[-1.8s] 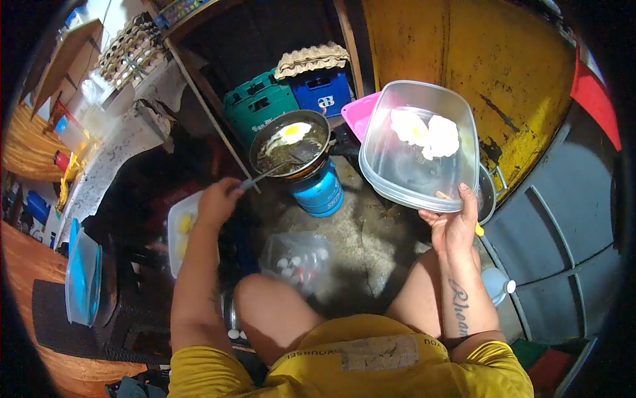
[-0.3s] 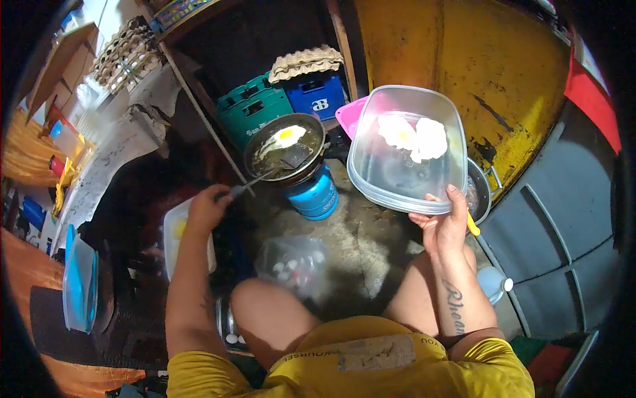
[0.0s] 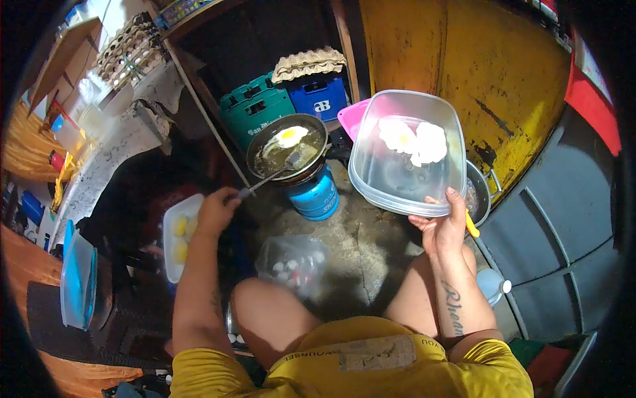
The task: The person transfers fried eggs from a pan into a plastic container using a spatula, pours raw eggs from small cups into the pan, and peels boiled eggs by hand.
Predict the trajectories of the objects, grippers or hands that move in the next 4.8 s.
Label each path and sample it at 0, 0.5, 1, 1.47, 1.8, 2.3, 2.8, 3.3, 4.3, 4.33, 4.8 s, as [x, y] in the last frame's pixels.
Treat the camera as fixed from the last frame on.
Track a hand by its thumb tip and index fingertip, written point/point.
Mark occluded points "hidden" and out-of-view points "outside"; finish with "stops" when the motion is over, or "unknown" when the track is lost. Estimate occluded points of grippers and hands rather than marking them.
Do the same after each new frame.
metal spatula with purple handle: [261, 183] [259, 163] [248, 168] [243, 183] [250, 169] [258, 152] [239, 158] [245, 159] [253, 154] [254, 152] [243, 164]
left hand: [238, 201]/[235, 193] [234, 178]/[233, 176] [221, 182]/[217, 182] [225, 193]/[218, 192] [234, 178]/[227, 179] [242, 158]/[233, 159] [219, 163]/[215, 163] [230, 176]/[229, 176] [233, 175]/[232, 174] [233, 174]/[232, 173] [222, 183]/[216, 182]

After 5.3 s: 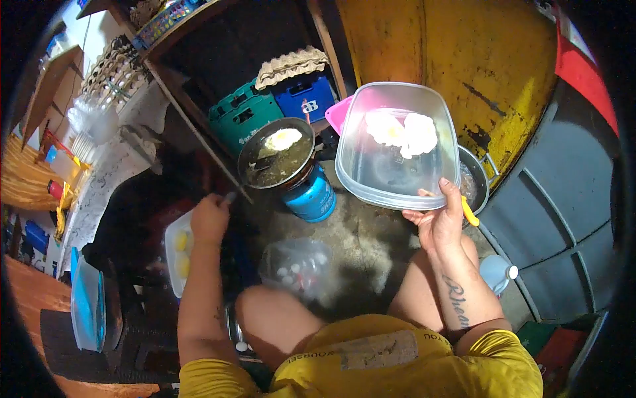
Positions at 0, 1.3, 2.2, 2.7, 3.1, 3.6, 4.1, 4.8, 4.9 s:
clear plastic container: [397, 145] [402, 143] [404, 142] [385, 151] [369, 164] [366, 166] [362, 169] stops
metal spatula with purple handle: [241, 185] [268, 157] [264, 164] [250, 164] [235, 157] [229, 156] [233, 144] [307, 162] [308, 156]
fried egg: [283, 139] [295, 130] [296, 130] [281, 126] [271, 119] [267, 117] [291, 91] [365, 161] [365, 161]
left hand: [225, 201]/[218, 199] [259, 175]/[252, 176] [253, 179]/[246, 179] [233, 182]/[226, 184] [215, 179]/[209, 181] [207, 177]/[200, 177] [203, 174]/[199, 172] [272, 189]/[263, 173] [268, 182]/[265, 161]
right hand: [443, 181]/[436, 181] [444, 179]/[440, 179] [449, 177]/[438, 179] [428, 182]/[426, 179] [414, 189]/[413, 188] [409, 195]/[410, 187] [402, 198]/[405, 187] [396, 202]/[403, 191] [396, 203]/[402, 191]

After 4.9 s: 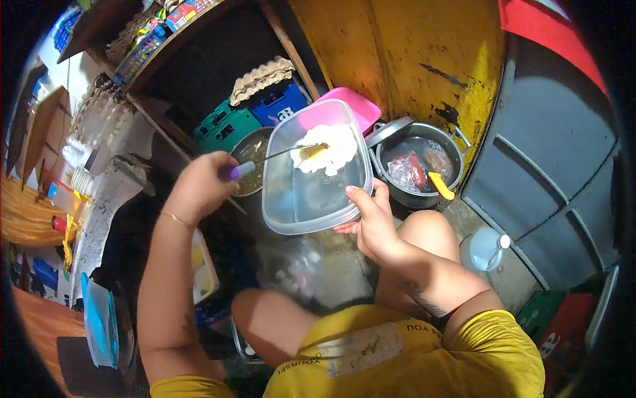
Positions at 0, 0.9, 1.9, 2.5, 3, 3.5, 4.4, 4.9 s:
clear plastic container: [318, 167] [313, 171] [251, 209] [123, 251] [65, 264] [68, 241] stops
metal spatula with purple handle: [266, 159] [262, 161] [221, 239] [79, 267] [42, 298] [45, 270] [54, 259] [58, 244]
fried egg: [312, 154] [307, 158] [243, 208] [112, 254] hidden hidden hidden hidden
left hand: [235, 186]/[231, 169] [226, 172]/[224, 160] [198, 289]/[185, 275] [94, 323]/[78, 314] [50, 312]/[43, 311] [50, 287]/[46, 286] [53, 278]/[50, 273] [48, 263]/[45, 260]
right hand: [350, 187]/[364, 177] [345, 188]/[356, 180] [309, 206]/[311, 202] [135, 206]/[152, 212] [48, 237]/[60, 236] [60, 214]/[64, 219] [76, 305]/[80, 300] [101, 380]/[101, 368]

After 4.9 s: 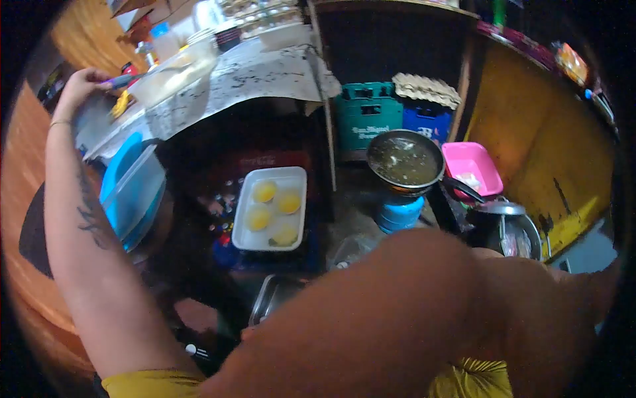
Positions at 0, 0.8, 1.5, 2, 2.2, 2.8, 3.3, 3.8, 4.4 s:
metal spatula with purple handle: [141, 76] [138, 68] [134, 76] [136, 83] [135, 85] [125, 88] stops
left hand: [108, 86]/[106, 82] [93, 51]/[92, 62] [95, 61]/[93, 73] [92, 72]/[91, 85] [92, 76]/[91, 88] [146, 126]/[131, 138] [258, 236]/[251, 209] [264, 234]/[258, 208] [262, 225]/[255, 193]
right hand: outside [295, 327]/[291, 297] [278, 334]/[269, 306] [391, 266]/[387, 260] [397, 266]/[394, 261] [393, 269]/[396, 263] [416, 277]/[415, 273] [417, 270]/[416, 270] [424, 271]/[423, 266]

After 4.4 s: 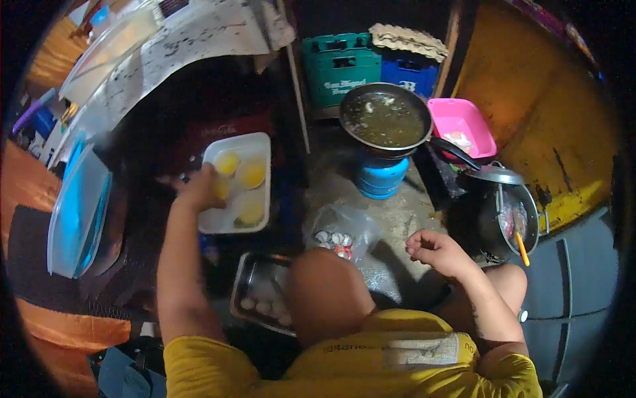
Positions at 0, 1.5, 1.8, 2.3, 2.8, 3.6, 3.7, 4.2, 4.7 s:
small white cup: [218, 187] [354, 109] [354, 107] [366, 107] [368, 109] [345, 113] [342, 113] [321, 117] [215, 196]
left hand: [223, 207]/[212, 171] [344, 135]/[331, 103] [342, 130]/[334, 98] [352, 130]/[344, 98] [349, 129]/[346, 99] [366, 92]/[365, 82] [369, 90]/[371, 79] [326, 130]/[286, 111] [228, 204]/[192, 188]
right hand: [412, 253]/[411, 247] [458, 156]/[458, 155] stops

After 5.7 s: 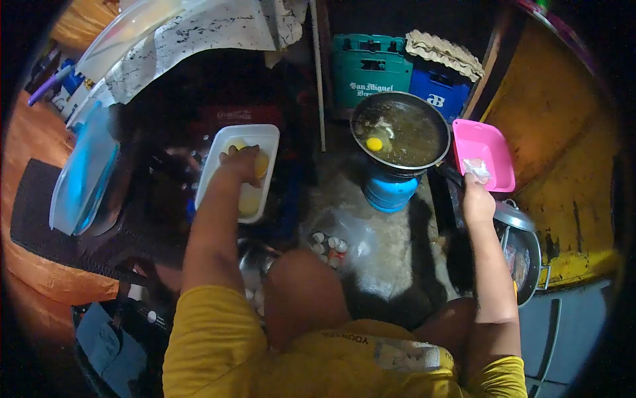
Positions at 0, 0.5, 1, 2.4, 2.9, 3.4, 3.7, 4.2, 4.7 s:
black frying pan: [400, 130] [402, 130] [404, 131] [414, 132] [413, 133] [401, 131] stops
small white cup: [257, 163] [252, 158] [300, 145] hidden [417, 93] [276, 139] [253, 156] [257, 163] [257, 163]
left hand: [256, 188]/[256, 148] [252, 178]/[245, 141] [291, 172]/[300, 121] [429, 112]/[427, 103] [418, 110]/[401, 74] [291, 156]/[261, 125] [260, 176]/[242, 140] [246, 166]/[230, 139] [239, 171]/[229, 138]

